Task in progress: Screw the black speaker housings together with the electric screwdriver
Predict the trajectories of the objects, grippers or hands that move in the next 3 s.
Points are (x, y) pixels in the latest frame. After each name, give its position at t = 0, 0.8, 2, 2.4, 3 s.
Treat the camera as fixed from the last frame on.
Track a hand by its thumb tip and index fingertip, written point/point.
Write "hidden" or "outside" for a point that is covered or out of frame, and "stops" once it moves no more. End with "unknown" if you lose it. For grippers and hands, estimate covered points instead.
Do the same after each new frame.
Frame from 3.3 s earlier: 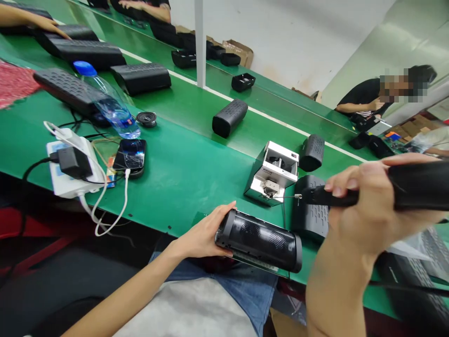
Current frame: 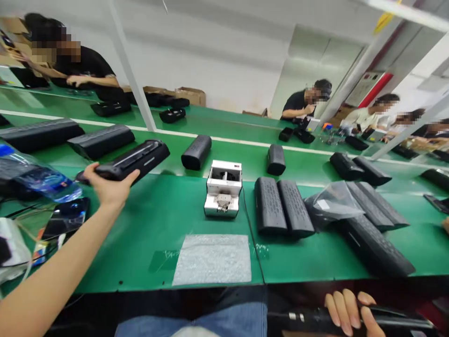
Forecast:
black electric screwdriver: hidden (325, 312) hidden hidden (276, 286)
black speaker housing with glossy grille: (130, 163) (157, 155) stops
black textured speaker housing: (196, 152) (196, 152) (205, 156) (162, 156) (208, 252)
left hand: (137, 168)/(97, 158) (156, 185)/(131, 169) (208, 147)/(206, 148) (140, 176)/(155, 185) (180, 266)/(193, 251)

